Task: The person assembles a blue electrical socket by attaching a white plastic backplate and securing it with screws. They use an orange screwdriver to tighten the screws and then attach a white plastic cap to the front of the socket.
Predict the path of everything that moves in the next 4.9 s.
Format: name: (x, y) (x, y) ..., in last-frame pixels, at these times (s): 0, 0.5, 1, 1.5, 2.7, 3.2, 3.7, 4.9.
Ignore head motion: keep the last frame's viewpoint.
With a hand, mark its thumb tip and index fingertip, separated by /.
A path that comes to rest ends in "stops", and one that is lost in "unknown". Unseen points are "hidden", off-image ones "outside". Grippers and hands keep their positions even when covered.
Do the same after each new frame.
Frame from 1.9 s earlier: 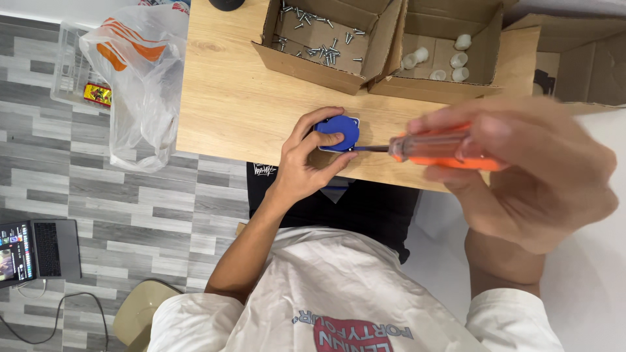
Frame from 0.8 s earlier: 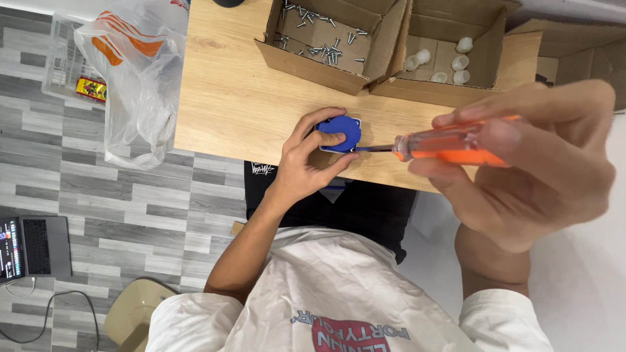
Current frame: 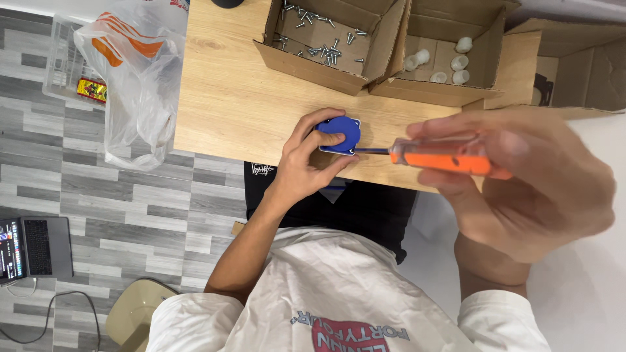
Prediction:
orange-handled screwdriver: (430, 155) (427, 150) (435, 146) (428, 149) (421, 155) (426, 145) (414, 159) (416, 159)
left hand: (357, 158)/(340, 140) (358, 157)/(354, 132) stops
right hand: (431, 160)/(487, 135) (412, 164)/(474, 134) (477, 131)/(432, 152) (405, 152)/(477, 123) (435, 163)/(472, 116) (440, 168)/(457, 108) (418, 162)/(459, 136) (404, 175)/(455, 131)

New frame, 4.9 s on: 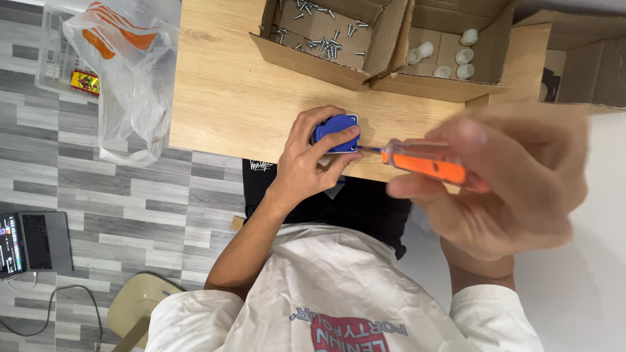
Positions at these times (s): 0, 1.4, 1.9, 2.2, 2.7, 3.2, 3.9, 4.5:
orange-handled screwdriver: (419, 159) (412, 153) (416, 141) (427, 158) (514, 100) (446, 98) (415, 113) (408, 114)
left hand: (361, 152)/(356, 130) (361, 152)/(355, 130) (361, 151)/(356, 130) (362, 151)/(355, 130) (362, 155)/(346, 121) (325, 24)/(328, 10) (328, 5)/(340, 10) (333, 9)/(346, 16)
right hand: (406, 176)/(461, 130) (389, 166)/(440, 138) (398, 105)/(472, 102) (442, 126)/(483, 140) (591, 140)/(590, 125) (428, 131)/(444, 100) (408, 145)/(419, 117) (407, 143)/(413, 118)

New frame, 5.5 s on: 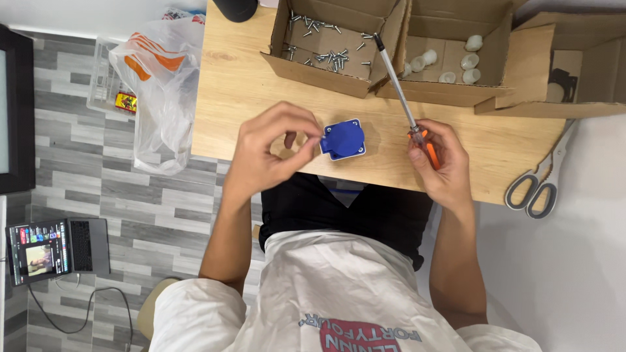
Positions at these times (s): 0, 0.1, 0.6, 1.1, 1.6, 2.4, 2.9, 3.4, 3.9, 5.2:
orange-handled screwdriver: (411, 119) (410, 119) (409, 120) (409, 120) (409, 121) (415, 129) (469, 181) (454, 182) (413, 181) (367, 164)
small silver screw: (322, 138) (323, 145) (328, 156) (332, 155) (332, 156) (332, 158) (332, 158) (332, 158) (332, 159) (324, 160)
left hand: (322, 138)/(324, 134) (323, 148)/(323, 144) (329, 160)/(330, 162) (330, 159)/(332, 159) (333, 158)/(335, 157) (339, 159)/(332, 146) (345, 163)/(336, 155) stops
right hand: (411, 147)/(417, 121) (410, 148)/(417, 121) (410, 149)/(416, 122) (409, 150)/(416, 123) (408, 151)/(415, 123) (414, 162)/(440, 144) (513, 204)/(602, 197) (493, 195)/(579, 191) (445, 198)/(413, 166) (362, 162)/(383, 141)

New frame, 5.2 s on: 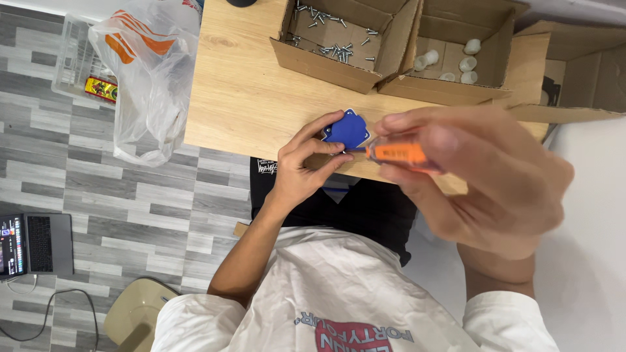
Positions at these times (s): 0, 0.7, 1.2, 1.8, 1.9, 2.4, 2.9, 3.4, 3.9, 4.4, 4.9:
blue electrical socket: (346, 131) (344, 134) (342, 138) (343, 138) (343, 140) (346, 141) (346, 142) (346, 145) (347, 137) (344, 140) (343, 144)
orange-handled screwdriver: (401, 154) (394, 147) (385, 160) (377, 157) (373, 165) (381, 164) (400, 176) (406, 152) (419, 145) (382, 147) (379, 164)
small silver screw: (346, 151) (343, 159) (339, 166) (341, 166) (340, 168) (344, 165) (345, 165) (348, 159) (348, 155) stops
right hand: (391, 152)/(427, 129) (358, 141)/(406, 107) (357, 149)/(415, 111) (378, 145)/(409, 113) (385, 151)/(416, 121) (376, 148)/(411, 131) (368, 153)/(427, 141) (361, 139)/(420, 106) (383, 155)/(447, 79) (358, 133)/(399, 98) (339, 140)/(392, 114)

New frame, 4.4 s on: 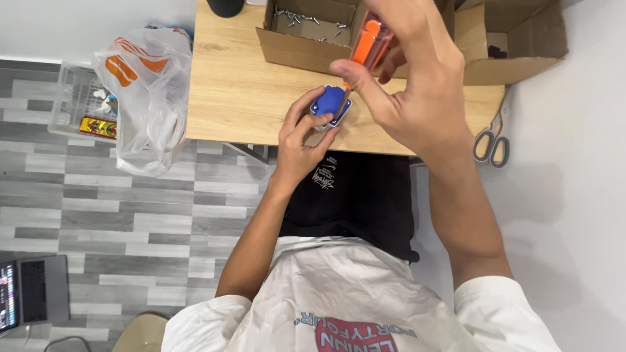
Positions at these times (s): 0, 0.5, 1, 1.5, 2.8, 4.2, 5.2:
blue electrical socket: (331, 105) (330, 108) (331, 107) (340, 103) (343, 104) (342, 112) (342, 116)
orange-handled screwdriver: (359, 61) (359, 74) (475, 68) (413, 106) (390, 99) stops
small silver screw: (334, 123) (334, 120) (347, 110) stops
white plastic cap: hidden hidden (395, 39) (395, 39) hidden (371, 121) (366, 124)
left hand: (338, 125)/(330, 118) (338, 127)/(330, 119) (342, 127)/(321, 106) (346, 128)/(335, 105) (339, 129)/(348, 90) (354, 133)/(346, 89) (354, 137)/(347, 97)
right hand: (338, 56)/(363, 3) (324, 63)/(360, 13) (510, 51)/(575, 31) (424, 116)/(446, 104) (400, 40)/(386, 22) (366, 129)/(369, 113) (363, 132)/(364, 120)

